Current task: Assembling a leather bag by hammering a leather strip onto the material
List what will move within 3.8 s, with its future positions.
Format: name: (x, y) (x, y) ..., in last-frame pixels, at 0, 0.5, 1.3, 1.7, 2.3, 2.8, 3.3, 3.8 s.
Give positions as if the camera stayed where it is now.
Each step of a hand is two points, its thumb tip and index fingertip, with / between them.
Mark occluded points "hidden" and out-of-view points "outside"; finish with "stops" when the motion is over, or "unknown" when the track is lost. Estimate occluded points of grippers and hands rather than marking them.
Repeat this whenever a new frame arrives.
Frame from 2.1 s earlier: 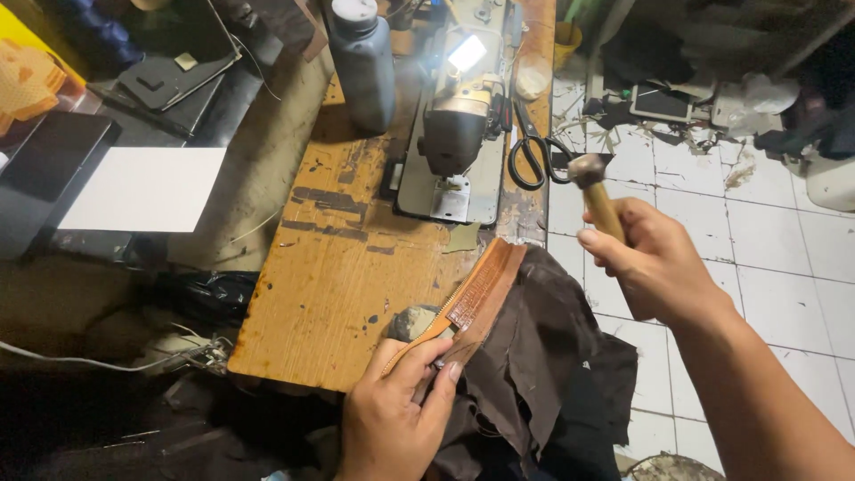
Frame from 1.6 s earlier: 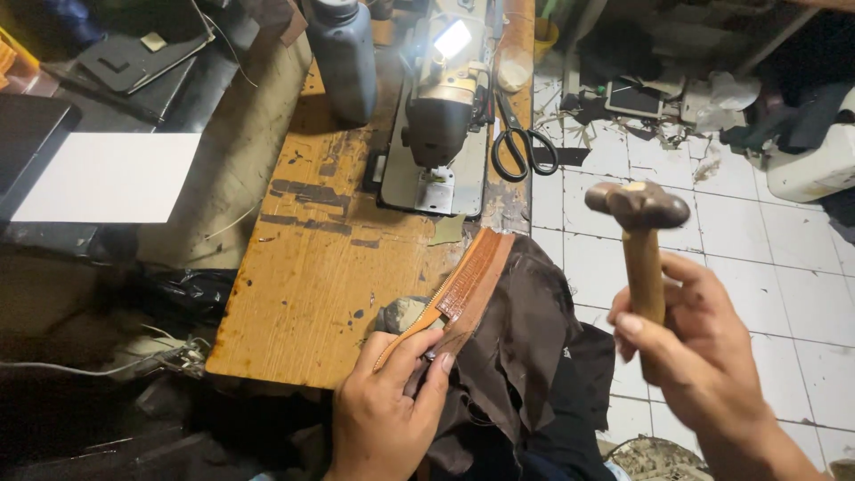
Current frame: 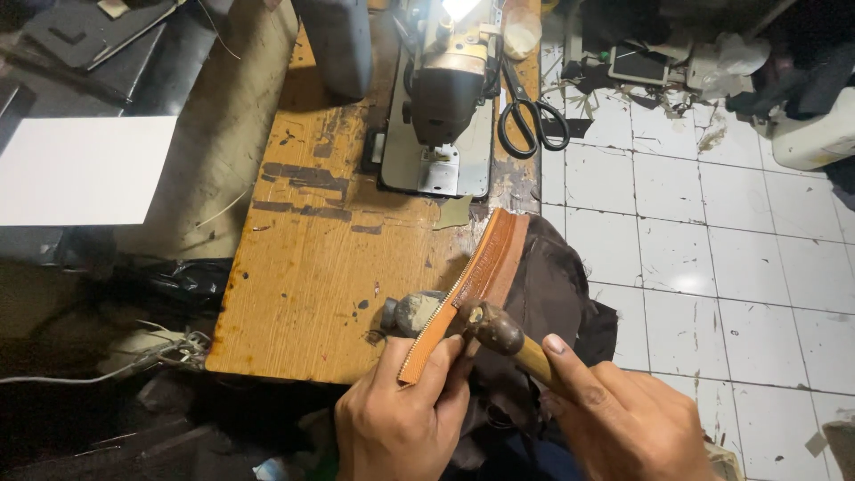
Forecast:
wooden-handled ball-peen hammer: (524, 351) (528, 361) (601, 174) (599, 107) (520, 346) (519, 349) (527, 348) (521, 366)
brown bag piece with leather strip and orange zipper: (514, 297) (514, 300) (522, 310) (524, 307) (504, 295) (496, 290) (494, 289) (499, 295)
left hand: (463, 347)/(457, 340) (466, 353)/(454, 342) (467, 367)/(461, 351) (466, 351)/(454, 338) (464, 351)/(457, 336) (465, 359)/(451, 341) stops
right hand: (551, 384)/(555, 340) (549, 394)/(554, 350) (562, 230)/(581, 221) (575, 154)/(602, 170) (557, 401)/(550, 345) (548, 381)/(547, 345) (551, 384)/(556, 339) (545, 393)/(552, 353)

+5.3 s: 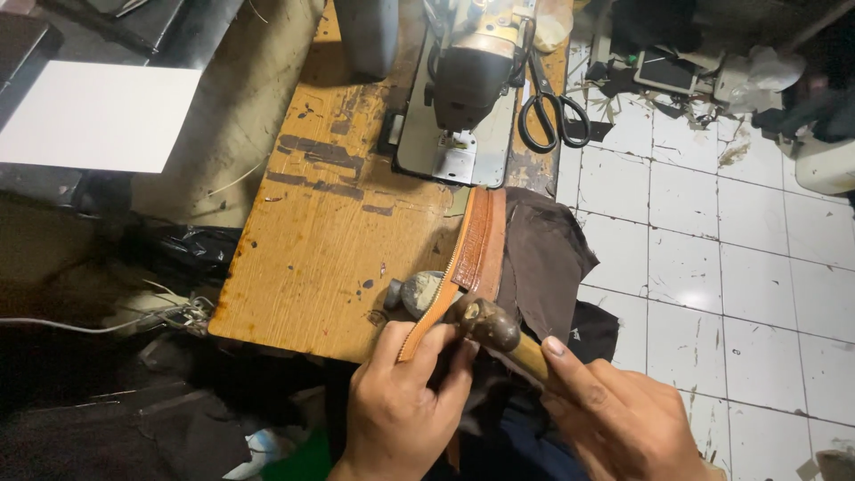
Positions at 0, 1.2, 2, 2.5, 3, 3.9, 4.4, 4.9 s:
wooden-handled ball-peen hammer: (521, 350) (523, 333) (524, 345) (519, 342) stops
left hand: (467, 343)/(456, 331) (470, 339)/(456, 329) (467, 342)/(445, 351) (468, 347)/(449, 340) (454, 356)/(443, 347) (456, 351)/(440, 361) (458, 356)/(445, 343) (453, 352)/(439, 362)
right hand: (552, 391)/(554, 345) (549, 375)/(555, 323) (546, 386)/(554, 332) (542, 383)/(544, 329) stops

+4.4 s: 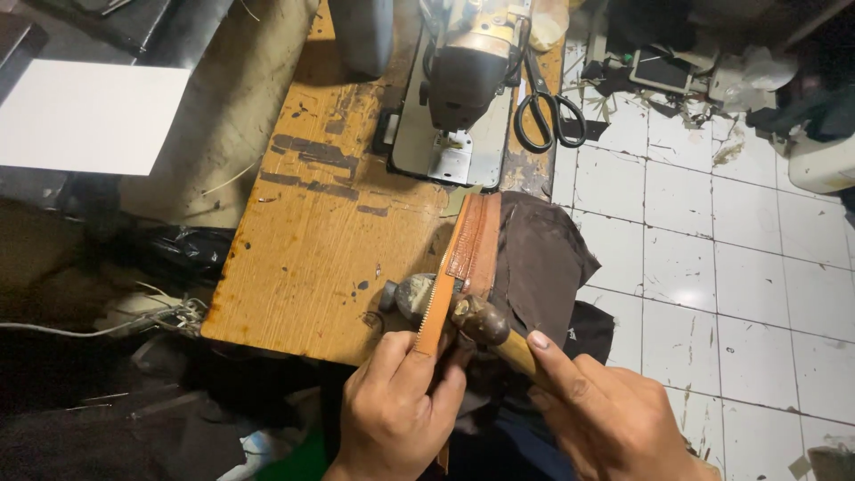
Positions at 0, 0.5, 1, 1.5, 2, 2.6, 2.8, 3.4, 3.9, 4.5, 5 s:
wooden-handled ball-peen hammer: (512, 347) (509, 342) (511, 366) (519, 367) (515, 346) (514, 343) (514, 348) (544, 326) (517, 334) (515, 336) (514, 343)
brown bag piece with leather strip and orange zipper: (509, 287) (506, 286) (505, 292) (505, 298) (512, 294) (510, 294) (509, 296) (507, 308) (514, 291) stops
left hand: (453, 357)/(440, 344) (448, 353)/(434, 363) (454, 355)/(448, 340) (456, 358)/(444, 351) (465, 337)/(454, 328) (450, 353)/(447, 335) (454, 350)/(449, 337) (460, 346)/(449, 336) (458, 346)/(451, 324) (455, 345)/(449, 327) (460, 360)/(445, 338)
right hand: (542, 391)/(539, 337) (549, 382)/(542, 335) (538, 393)/(541, 354) (541, 398)/(549, 357) (540, 382)/(542, 340) (543, 378)/(545, 339) (540, 381)/(544, 341) (562, 381)/(575, 326) (540, 371)/(545, 329) (543, 381)/(541, 330) (538, 381)/(540, 333)

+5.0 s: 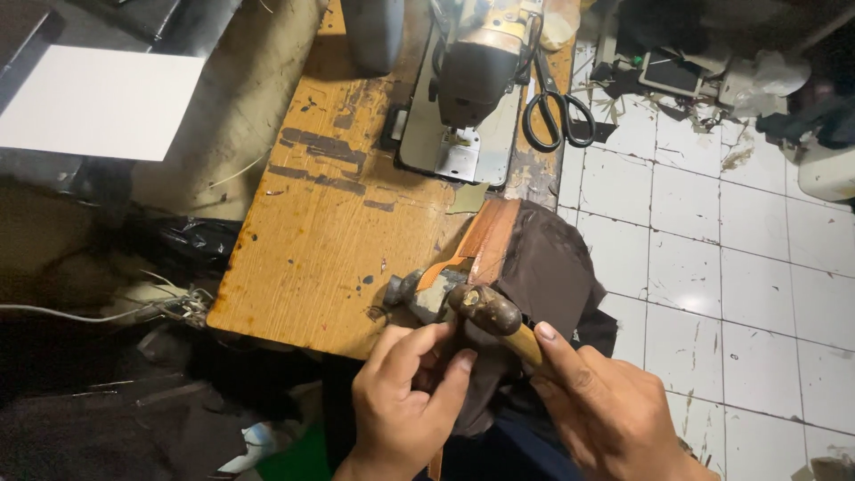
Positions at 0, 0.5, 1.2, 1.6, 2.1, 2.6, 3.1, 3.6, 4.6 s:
wooden-handled ball-peen hammer: (520, 338) (522, 324) (525, 335) (529, 338) (531, 319) (528, 313) (519, 317) (517, 327) (534, 303)
left hand: (466, 354)/(450, 331) (468, 339)/(461, 321) (462, 358)/(451, 334) (462, 354)/(454, 331) (466, 327)/(461, 316) (468, 341)/(459, 320) (465, 336)/(460, 320) (463, 341)/(455, 319) (453, 373)/(469, 366)
right hand: (542, 376)/(546, 328) (548, 376)/(553, 319) (546, 380)/(555, 330) (550, 386)/(559, 333) (559, 375)/(565, 320) (548, 365)/(561, 309) (552, 369)/(551, 314) (551, 378)/(547, 322) (554, 357)/(570, 295)

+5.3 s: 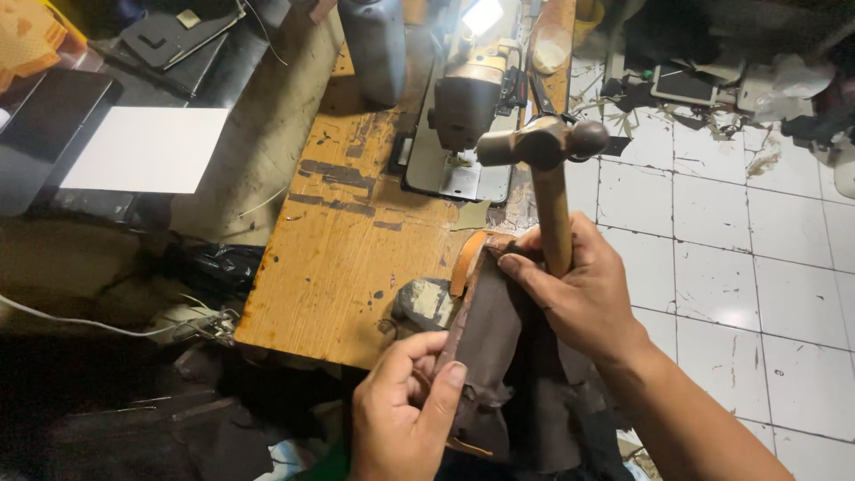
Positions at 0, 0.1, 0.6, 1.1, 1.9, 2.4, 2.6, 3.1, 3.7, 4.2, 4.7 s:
wooden-handled ball-peen hammer: (549, 191) (550, 192) (515, 220) (514, 301) (517, 305) (515, 315) (514, 321) (507, 319) (507, 329) (513, 319) (510, 322)
brown bag piece with leather strip and orange zipper: (505, 341) (505, 341) (506, 344) (501, 332) (494, 325) (493, 330) stops
left hand: (454, 367)/(448, 340) (444, 360)/(431, 323) (459, 340)/(448, 317) (456, 338)/(452, 307) (455, 333)/(452, 305) (458, 332)/(451, 306) (456, 330)/(450, 306) (453, 342)/(448, 315) (455, 338)/(451, 315) (463, 346)/(453, 317) (461, 344)/(453, 316)
right hand: (509, 257)/(529, 246) (508, 257)/(532, 247) (500, 266)/(514, 253) (547, 365)/(546, 303) (544, 356)/(544, 305) (540, 359)/(544, 312) (542, 360)/(541, 317) stops

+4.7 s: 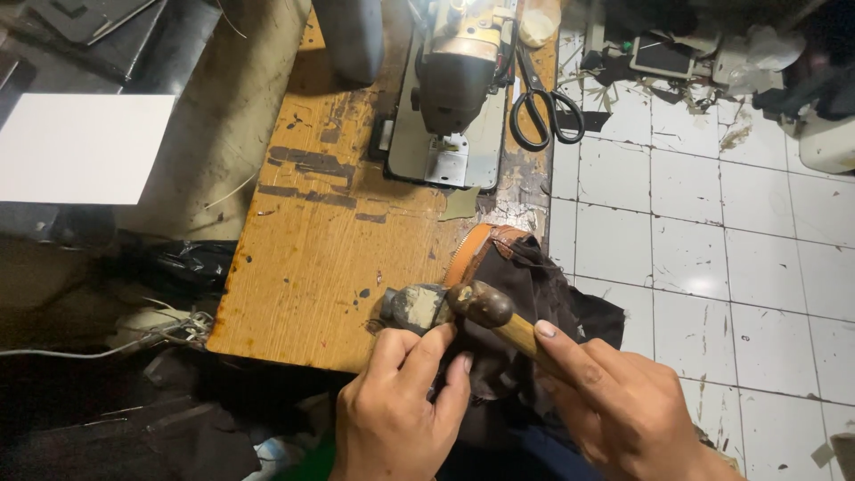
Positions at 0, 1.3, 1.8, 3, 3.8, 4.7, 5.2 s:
brown bag piece with leather strip and orange zipper: (500, 341) (501, 331) (498, 332) (499, 327) (500, 329) (513, 316) (509, 327)
left hand: (460, 355)/(451, 325) (462, 358)/(450, 326) (463, 358)/(450, 326) (461, 362)/(438, 325) (469, 362)/(448, 328) (477, 370)/(446, 331) (501, 368)/(441, 320)

